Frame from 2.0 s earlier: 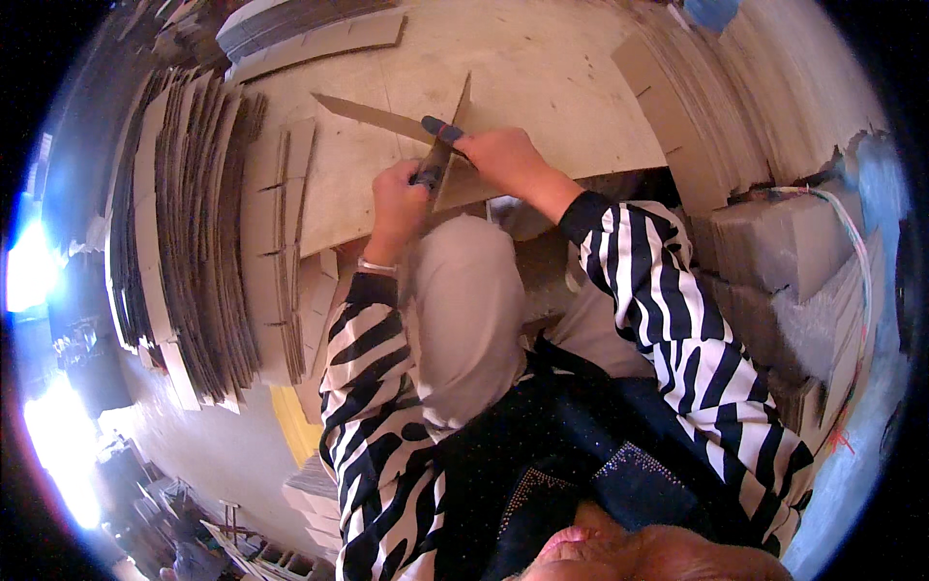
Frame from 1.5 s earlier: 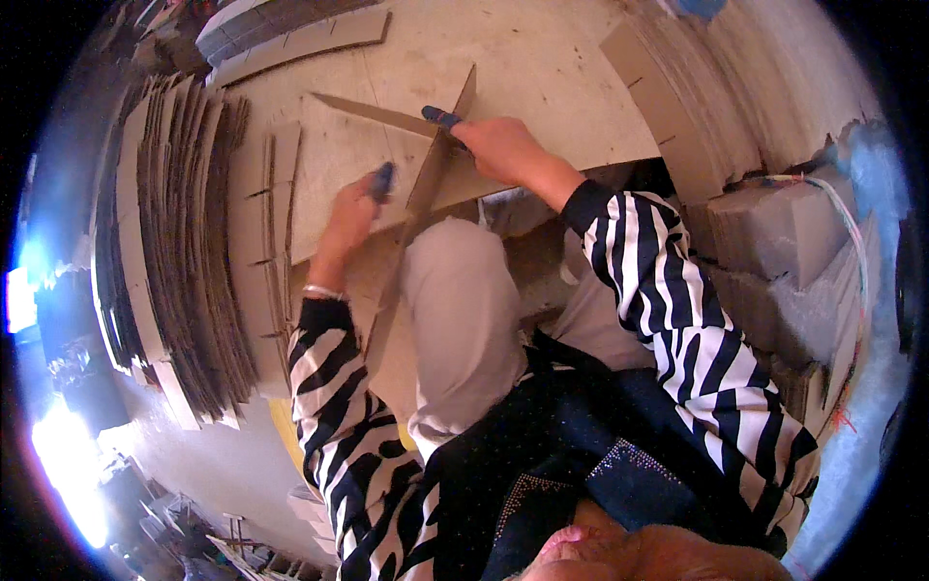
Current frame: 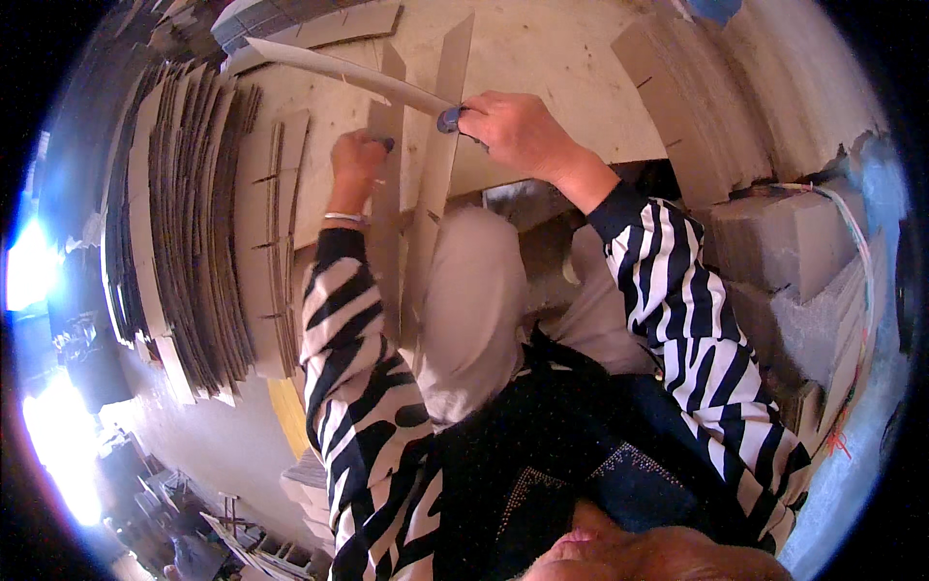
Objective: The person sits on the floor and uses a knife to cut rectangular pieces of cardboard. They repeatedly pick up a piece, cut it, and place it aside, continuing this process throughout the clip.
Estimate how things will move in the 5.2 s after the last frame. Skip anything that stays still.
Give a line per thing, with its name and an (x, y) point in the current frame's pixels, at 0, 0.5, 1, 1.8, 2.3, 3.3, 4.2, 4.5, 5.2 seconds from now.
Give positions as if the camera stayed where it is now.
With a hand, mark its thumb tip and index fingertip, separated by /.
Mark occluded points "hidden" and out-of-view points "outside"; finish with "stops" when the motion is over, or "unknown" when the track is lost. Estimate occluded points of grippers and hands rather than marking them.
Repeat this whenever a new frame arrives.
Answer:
short slotted cardboard strip: (374, 84) (410, 102) (411, 108) (423, 109) (469, 81) (501, 39) (513, 29) (518, 29) (492, 59)
long slotted cardboard strip: (431, 196) (445, 196) (447, 194) (442, 198) (444, 159) (439, 164) (447, 154) (454, 164) (458, 140)
long slotted cardboard strip: (385, 196) (364, 169) (355, 170) (363, 177) (395, 137) (382, 144) (387, 125) (392, 125) (400, 98)
short slotted cardboard strip: hidden hidden hidden hidden (649, 87) (426, 117) (417, 120) (426, 131) (413, 182)
left hand: (383, 149)/(387, 143) (365, 144)/(371, 136) (356, 143)/(357, 135) (377, 140)/(374, 123) (320, 260)/(314, 238) (364, 168)/(365, 159) (373, 145)/(368, 137) (371, 150)/(368, 145) (368, 137)/(364, 128)
right hand: (475, 129)/(465, 126) (481, 137)/(471, 136) (488, 145)/(473, 142) (492, 130)/(480, 127) (648, 104)/(665, 80) (488, 131)/(474, 111) (508, 164)/(489, 150) (504, 174)/(484, 161) (693, 128)/(695, 111)

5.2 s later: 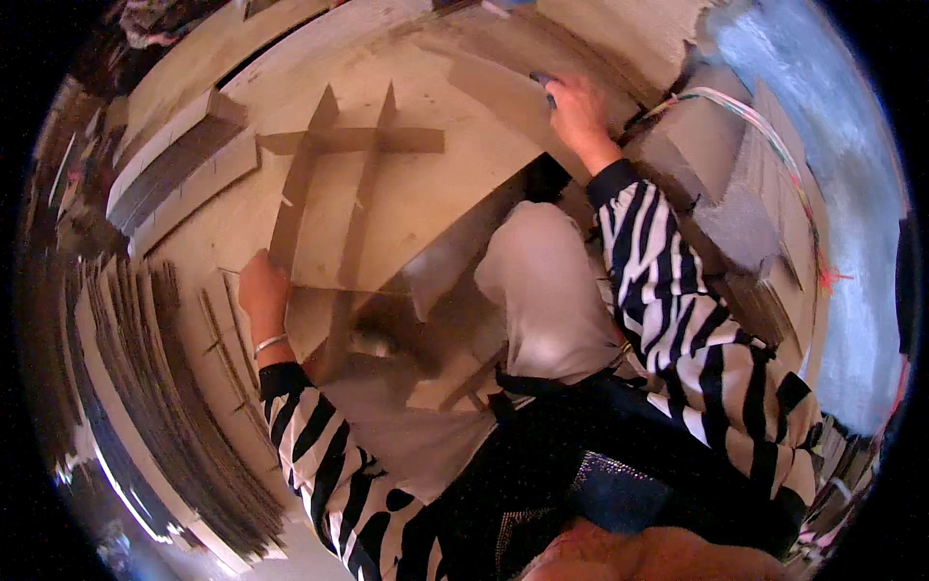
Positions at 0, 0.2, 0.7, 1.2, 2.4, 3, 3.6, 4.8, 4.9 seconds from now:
short slotted cardboard strip: (353, 141) (284, 149) (369, 134) (368, 138) hidden hidden hidden hidden hidden
long slotted cardboard strip: (356, 232) (353, 268) (359, 260) (359, 260) hidden hidden hidden hidden hidden
long slotted cardboard strip: (289, 218) (281, 250) (288, 248) (289, 244) hidden hidden hidden hidden hidden
short slotted cardboard strip: (511, 99) (333, 124) (318, 193) (321, 210) hidden hidden hidden hidden hidden
short slotted cardboard strip: hidden hidden hidden hidden (536, 84) (340, 147) (354, 164) (308, 213) (299, 221)
long slotted cardboard strip: hidden hidden hidden hidden (207, 385) (207, 385) (212, 328) (341, 315) (340, 316)
left hand: (277, 266)/(270, 259) (275, 273)/(271, 269) (281, 267)/(276, 260) (279, 267)/(274, 258) (141, 357)/(115, 318) (212, 378)/(193, 363) (247, 354)/(243, 351) (244, 370)/(227, 372) (245, 366)/(232, 366)
right hand: (557, 108)/(551, 92) (433, 136)/(419, 117) (400, 181)/(375, 174) (397, 219)/(374, 212) (588, 116)/(581, 92) (402, 147)/(392, 126) (428, 183)/(419, 169) (380, 218)/(364, 208) (372, 222)/(358, 216)

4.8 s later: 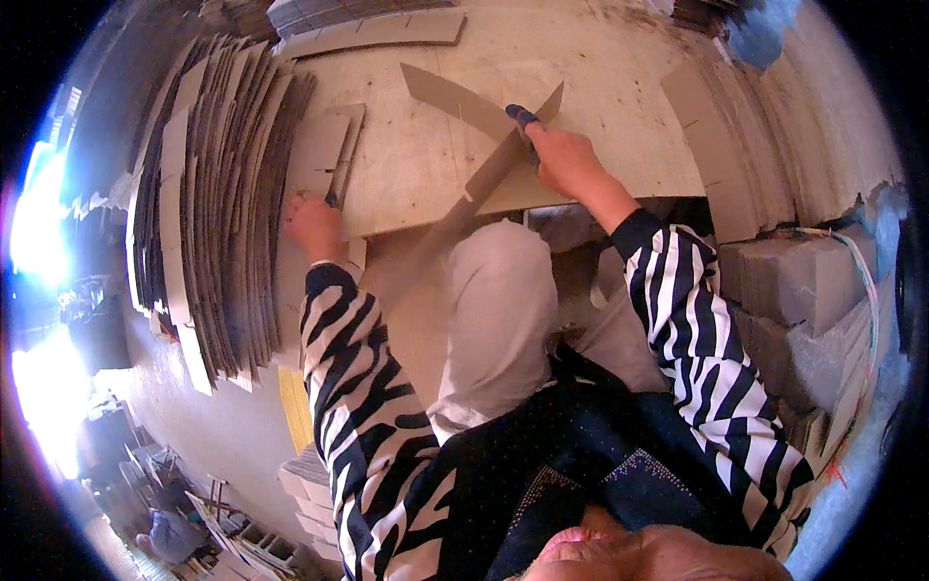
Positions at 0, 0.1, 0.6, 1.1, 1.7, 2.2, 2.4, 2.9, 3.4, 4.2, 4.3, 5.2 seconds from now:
short slotted cardboard strip: (479, 112) (468, 113) (436, 118) (494, 98) (521, 98) (574, 58) (576, 60) (579, 54) (557, 80) hidden hidden hidden
long slotted cardboard strip: (462, 211) (461, 211) (465, 200) (475, 187) (487, 161) (478, 175) (493, 170) (530, 144) (515, 164) (481, 182) (488, 180) (501, 173)
long slotted cardboard strip: (316, 174) (314, 174) (384, 179) (419, 160) (439, 135) (429, 149) (435, 144) (463, 107) (458, 115) (427, 128) (435, 125) (442, 120)
short slotted cardboard strip: hidden hidden (700, 138) (700, 138) (701, 133) (480, 100) (500, 119) (486, 137) (474, 188) (453, 193) (460, 190) (461, 180)
short slotted cardboard strip: hidden hidden hidden hidden hidden hidden hidden (722, 136) (708, 138) (528, 69) (525, 73) (506, 106)
short slotted cardboard strip: hidden hidden hidden hidden hidden hidden hidden hidden hidden (553, 37) (540, 37) (535, 66)
left hand: (325, 208)/(308, 201) (329, 206)/(317, 198) (388, 152)/(385, 154) (404, 142)/(402, 123) (359, 237)/(361, 217) (412, 170)/(403, 156) (415, 167)/(407, 157) (473, 188)/(475, 172) (432, 137)/(422, 107) (413, 139)/(414, 129) (416, 137)/(416, 129) (422, 126)/(417, 110)
right hand: (542, 155)/(534, 138) (535, 153)/(525, 141) (519, 159)/(506, 150) (549, 136)/(541, 125) (715, 162)/(719, 146) (532, 126)/(531, 106) (543, 134)/(538, 113) (549, 190)/(528, 172) (725, 191)/(734, 174) (585, 73)/(587, 57) (579, 80)/(580, 61) (553, 134)/(550, 119)

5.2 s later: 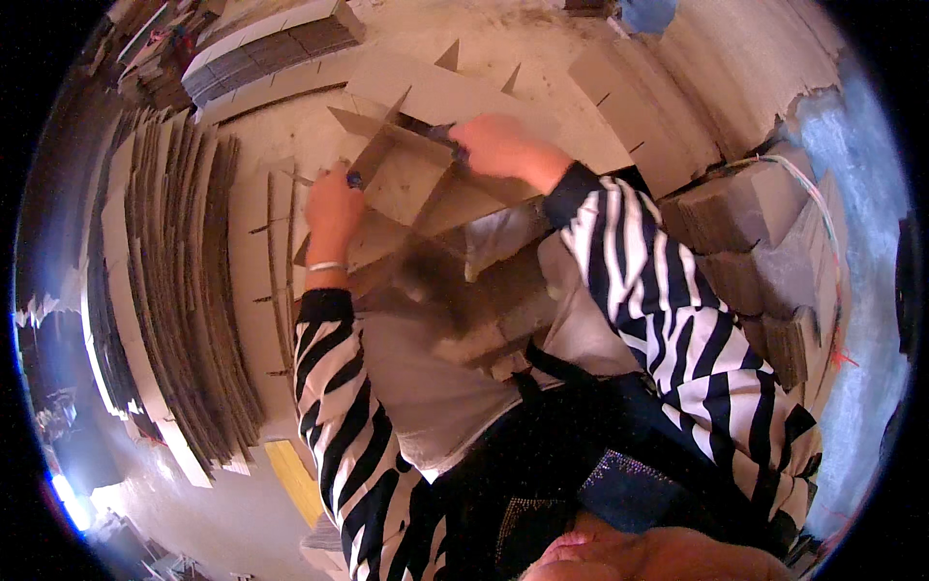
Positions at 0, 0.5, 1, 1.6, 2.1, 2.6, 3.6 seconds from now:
long slotted cardboard strip: (430, 206) (440, 190) hidden hidden hidden hidden hidden
long slotted cardboard strip: (363, 167) (388, 158) hidden hidden hidden hidden hidden
short slotted cardboard strip: (392, 224) (413, 232) hidden hidden hidden hidden hidden
short slotted cardboard strip: (443, 94) (430, 93) (414, 99) (407, 100) (400, 138) (370, 140) (376, 155)
long slotted cardboard strip: hidden hidden (249, 280) (249, 280) (249, 280) (271, 235) (415, 193)
left hand: (345, 177)/(338, 162) (417, 203)/(376, 181) (467, 200)/(447, 175) (105, 338)/(82, 289) (262, 269)/(236, 248) (276, 265)/(271, 254) (419, 190)/(410, 188)
right hand: (471, 157)/(466, 143) (492, 118)/(489, 103) (460, 112)/(449, 115) (461, 120)/(456, 105) (477, 159)/(467, 150) (461, 166)/(446, 161) (459, 189)/(442, 179)

